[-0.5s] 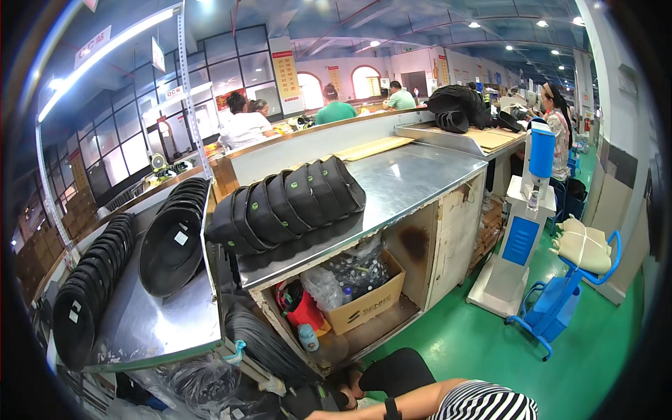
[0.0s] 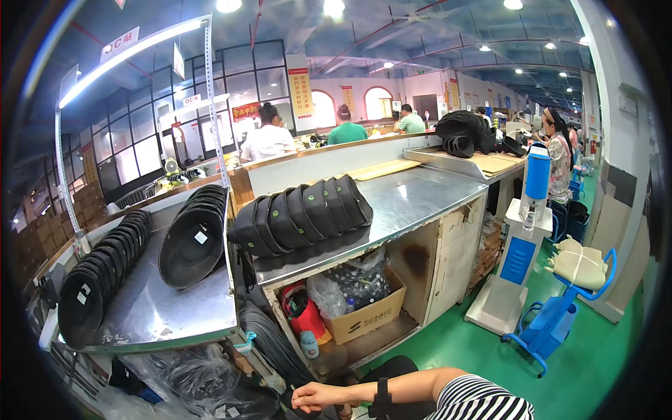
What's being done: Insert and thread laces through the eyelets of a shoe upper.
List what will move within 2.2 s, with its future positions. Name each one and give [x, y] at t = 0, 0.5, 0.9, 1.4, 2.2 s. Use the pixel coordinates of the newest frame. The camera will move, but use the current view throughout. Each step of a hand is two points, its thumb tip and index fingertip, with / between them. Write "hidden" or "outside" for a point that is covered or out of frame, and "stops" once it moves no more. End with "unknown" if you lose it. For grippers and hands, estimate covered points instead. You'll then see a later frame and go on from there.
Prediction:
dark gray shoelace: hidden hidden [362, 268] [312, 384] [319, 419]
left hand: outside outside outside [210, 410]/[214, 406] outside
right hand: [295, 402]/[295, 408] [305, 391]/[309, 395] [403, 145]/[389, 149] [428, 211]/[419, 209] [333, 409]/[336, 411]

